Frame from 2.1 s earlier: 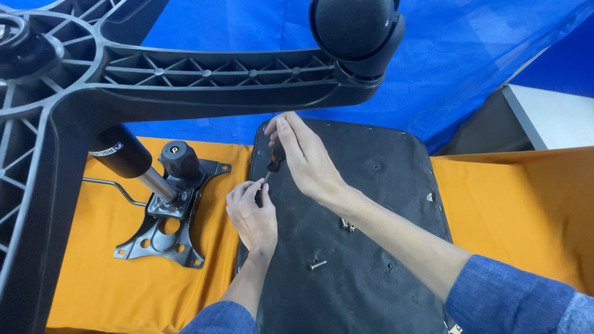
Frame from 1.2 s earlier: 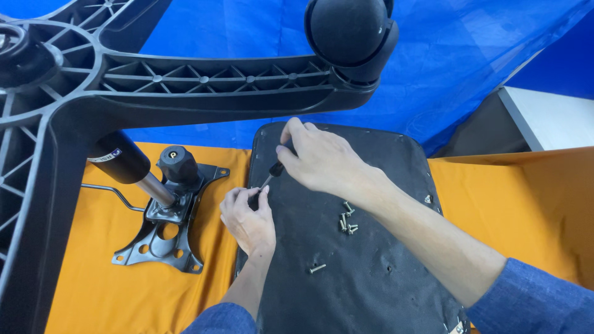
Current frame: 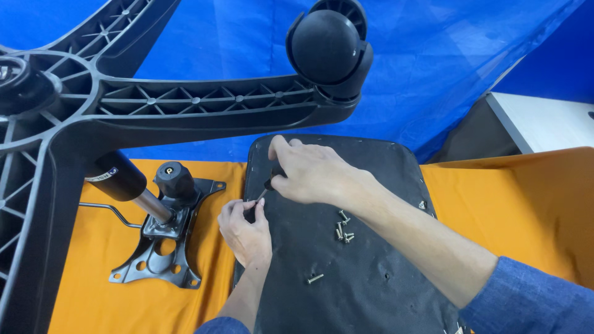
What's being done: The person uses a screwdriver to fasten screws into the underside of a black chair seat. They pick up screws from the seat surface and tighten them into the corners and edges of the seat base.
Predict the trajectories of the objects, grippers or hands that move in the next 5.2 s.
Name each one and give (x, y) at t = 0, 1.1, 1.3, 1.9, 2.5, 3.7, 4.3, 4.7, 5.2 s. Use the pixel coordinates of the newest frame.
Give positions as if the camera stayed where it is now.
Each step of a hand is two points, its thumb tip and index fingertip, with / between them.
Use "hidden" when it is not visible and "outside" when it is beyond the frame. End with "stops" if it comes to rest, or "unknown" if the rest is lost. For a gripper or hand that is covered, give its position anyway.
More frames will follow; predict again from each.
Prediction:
right hand: (277, 179)/(280, 157) (256, 175)/(255, 165) (268, 186)/(264, 171) (262, 156)/(285, 178) (273, 176)/(266, 174) (264, 173)/(264, 167) (265, 156)/(285, 168) (261, 163)/(250, 156) (266, 171)/(260, 154)

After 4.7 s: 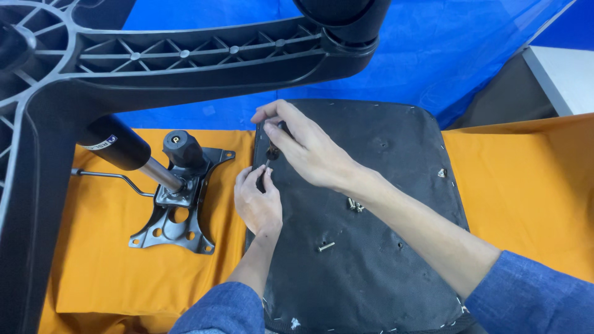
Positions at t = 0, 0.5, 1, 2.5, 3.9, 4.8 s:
black-handled screwdriver: (273, 152) (275, 151) (284, 158) (277, 155) (274, 162) (276, 160)
right hand: (267, 126)/(255, 119) (273, 135)/(266, 117) (294, 149)/(302, 117) (279, 141)/(282, 136) (267, 122)/(268, 131) (274, 147)/(286, 139)

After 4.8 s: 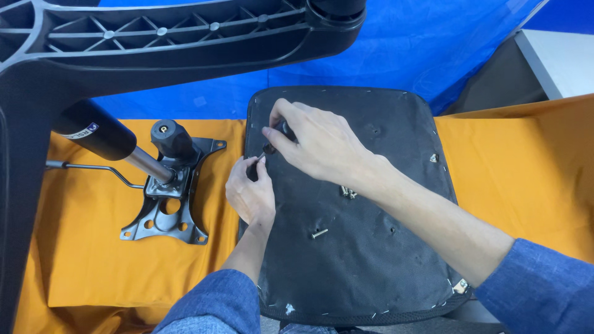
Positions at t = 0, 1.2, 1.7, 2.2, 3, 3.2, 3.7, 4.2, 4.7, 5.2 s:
right hand: (269, 132)/(281, 125) (263, 93)/(261, 96) (265, 131)/(280, 114) (255, 125)/(256, 111) (243, 120)/(259, 116) (257, 125)/(270, 116) (275, 127)/(262, 125) (243, 117)/(272, 126) (282, 136)/(261, 125) (255, 122)/(270, 123)

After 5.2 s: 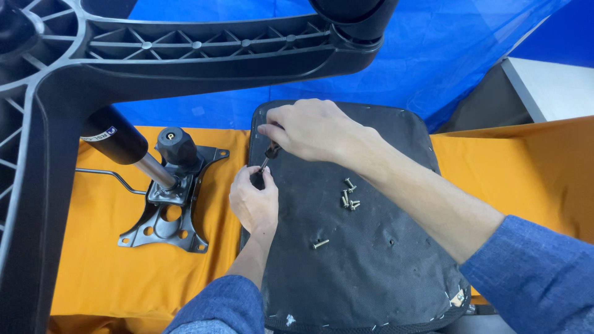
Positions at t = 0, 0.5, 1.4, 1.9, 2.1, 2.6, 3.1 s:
right hand: (265, 129)/(277, 131) (281, 141)/(273, 124) (255, 142)/(271, 126) (270, 143)/(260, 131) (259, 141)/(266, 132) (266, 135)/(292, 128) (294, 143)/(281, 148)

